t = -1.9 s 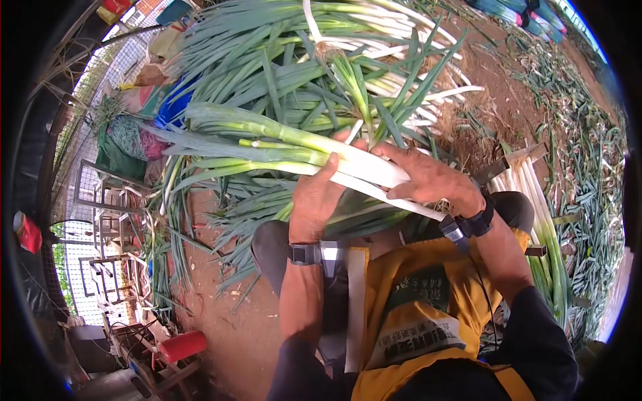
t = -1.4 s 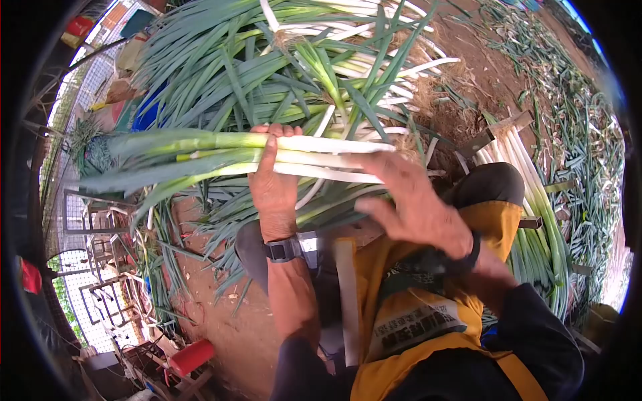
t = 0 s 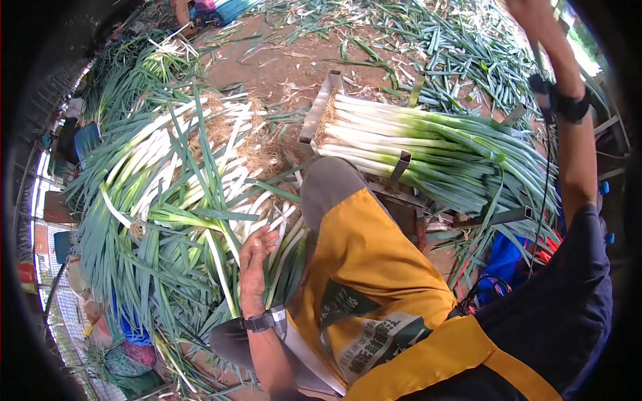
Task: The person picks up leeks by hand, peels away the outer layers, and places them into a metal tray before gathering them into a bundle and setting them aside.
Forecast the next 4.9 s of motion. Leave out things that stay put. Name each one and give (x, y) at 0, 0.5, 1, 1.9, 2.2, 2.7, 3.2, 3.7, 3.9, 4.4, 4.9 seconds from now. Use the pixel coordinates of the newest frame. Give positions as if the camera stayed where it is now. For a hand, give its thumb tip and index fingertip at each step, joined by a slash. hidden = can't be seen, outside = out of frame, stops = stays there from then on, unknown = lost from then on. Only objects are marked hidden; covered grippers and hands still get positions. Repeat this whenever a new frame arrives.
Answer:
bunch of three leeks: (446, 71) (416, 122) (407, 118) (412, 126) (413, 124) (410, 122) (408, 123) (416, 118) (400, 127) stops
left hand: (255, 237)/(267, 229) (266, 180)/(276, 178) (371, 118)/(366, 115) (377, 136)/(368, 116) (376, 138)/(368, 116) (374, 139)/(368, 117) (372, 144)/(368, 119) (376, 140)/(369, 121) (353, 114)/(350, 104) (212, 242)/(218, 241) (195, 254)/(200, 248)
right hand: outside (400, 128)/(398, 119) (367, 135)/(372, 115) (441, 135)/(429, 114) (437, 154)/(429, 119) (437, 136)/(426, 116) (434, 139)/(424, 118) (431, 144)/(423, 120) (428, 147)/(421, 120) (310, 139)/(300, 132) (242, 244)/(243, 238)

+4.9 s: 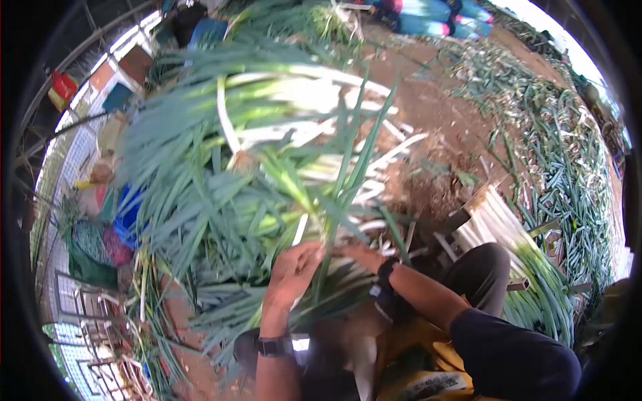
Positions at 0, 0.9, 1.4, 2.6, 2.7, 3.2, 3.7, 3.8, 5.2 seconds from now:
thin single leek: hidden (310, 239) (277, 278) (283, 333) stops
pair of leeks: hidden hidden hidden hidden hidden (289, 292) (321, 302) (318, 298) (314, 255)
left hand: (318, 251)/(320, 245) (257, 245)/(265, 243) (221, 252)/(207, 246) (241, 246)/(236, 242) (241, 247)/(237, 244) (234, 252)/(232, 251) (252, 252)/(249, 249) (258, 252)/(255, 248) (329, 279)/(326, 260)
right hand: (333, 254)/(334, 248) (368, 147)/(370, 135) (332, 254)/(325, 243) (312, 274)/(309, 271) (305, 278)/(300, 276) (316, 276)/(307, 274) (368, 277)/(363, 273) (365, 271)/(366, 269) (370, 144)/(364, 143)

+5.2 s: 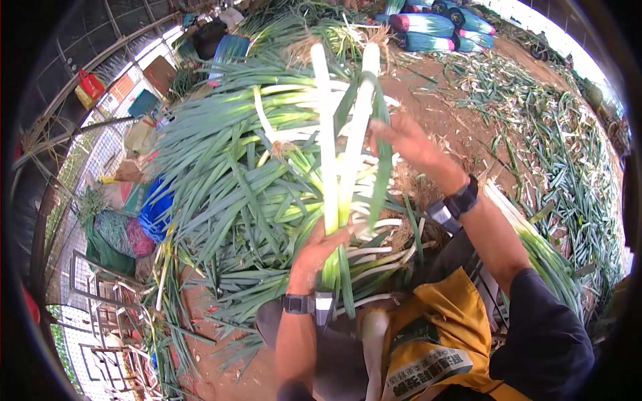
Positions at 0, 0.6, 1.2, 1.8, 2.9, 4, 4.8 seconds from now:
pair of leeks: (336, 211) (311, 209) (284, 217) (297, 214) (577, 200) (541, 249) (531, 238)
long outer leek leaf: (382, 160) (463, 143) (413, 151) stops
left hand: (347, 228)/(345, 217) (324, 224)/(322, 210) (292, 213)/(298, 197) (305, 215)/(307, 203) (360, 227)/(362, 220) (519, 230)/(513, 222) (508, 252)/(510, 225)
right hand: (373, 121)/(371, 125) (444, 174)/(444, 166) (311, 251)/(315, 225) (319, 274)/(339, 213) (597, 240)/(597, 204) (546, 271)/(549, 244) (545, 265)/(543, 248)

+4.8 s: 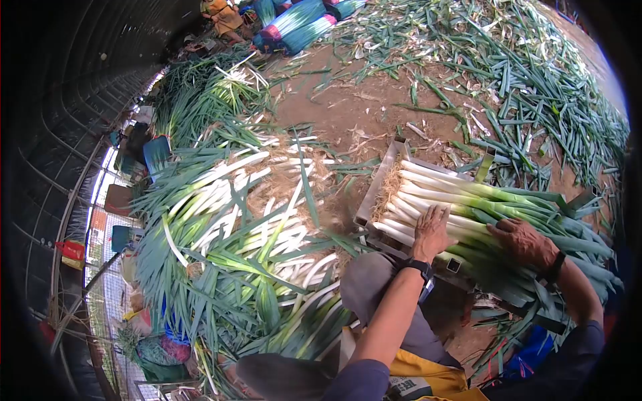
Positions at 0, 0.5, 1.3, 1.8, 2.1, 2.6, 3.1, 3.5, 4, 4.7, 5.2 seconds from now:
thin single leek: hidden hidden hidden (311, 361) (311, 361) (313, 362) (329, 344) (337, 325) (320, 326) stops
small bunch of leeks: hidden hidden hidden hidden hidden hidden hidden (235, 339) (247, 340) (240, 357) (231, 329)
left hand: (454, 241)/(445, 206) (452, 238)/(438, 207) (421, 216)/(409, 191) (237, 307)/(242, 301) (212, 324)/(221, 316) (203, 337)/(212, 330) (203, 334)/(213, 328) (210, 332)/(218, 325) (217, 332)/(217, 325) (239, 339)/(239, 325) (227, 341)/(232, 327)
right hand: (504, 247)/(493, 227) (492, 253)/(483, 223) (492, 251)/(481, 222) (359, 269)/(347, 254) (326, 311)/(326, 307) (352, 332)/(350, 329) (371, 296)/(371, 293) (368, 271)/(361, 263) (363, 280)/(356, 274) (266, 335)/(266, 333) (193, 304)/(193, 307)

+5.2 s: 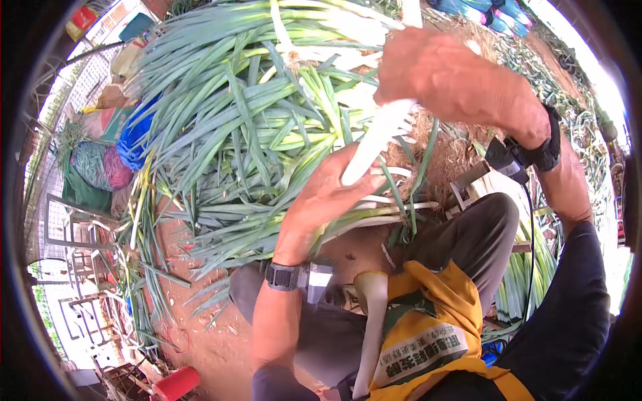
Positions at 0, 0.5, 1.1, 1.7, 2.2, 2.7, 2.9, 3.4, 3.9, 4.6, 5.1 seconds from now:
small bunch of leeks: (359, 168) (350, 155) (377, 159) (571, 135) (615, 201) (559, 226) (549, 222) (549, 216) (541, 225) (534, 221) (526, 221)
left hand: (388, 182)/(377, 165) (362, 158)/(351, 165) (369, 177)/(364, 165) (354, 156)/(358, 148) (404, 181)/(398, 180) (419, 191)/(418, 198) (460, 186)/(453, 193) (520, 188)/(515, 182) (506, 197)/(512, 183) (510, 205)/(507, 181) (491, 186)/(486, 186)
right hand: (409, 88)/(389, 90) (416, 88)/(424, 57) (372, 124)/(353, 107) (611, 139)/(599, 115) (600, 196)/(607, 182) (539, 231)/(544, 228) (527, 221)/(534, 219) (526, 212)/(531, 208) (528, 215)/(527, 211) (536, 259)/(543, 237) (539, 262)/(543, 240)

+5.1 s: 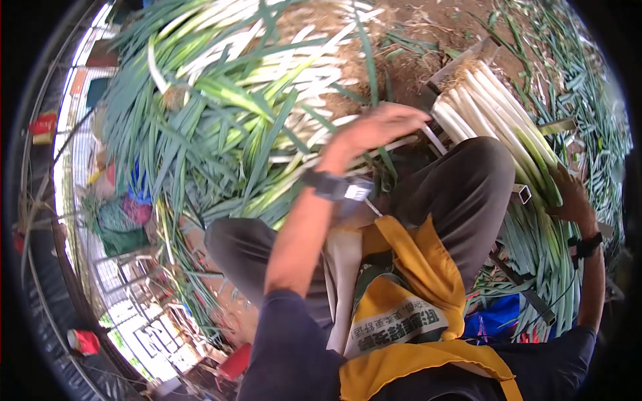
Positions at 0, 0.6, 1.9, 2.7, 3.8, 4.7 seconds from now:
long single leek: hidden hidden outside (173, 52) (469, 208) (606, 168)
left hand: (421, 123)/(426, 120) (172, 167)/(198, 158) (170, 167)/(194, 159) (186, 164)/(170, 152) (508, 275)/(520, 223) (470, 155)/(462, 139)
right hand: (552, 204)/(555, 171) (338, 182)/(341, 174) outside (272, 91)/(268, 55) (401, 228)/(420, 153) (605, 183)/(613, 164)

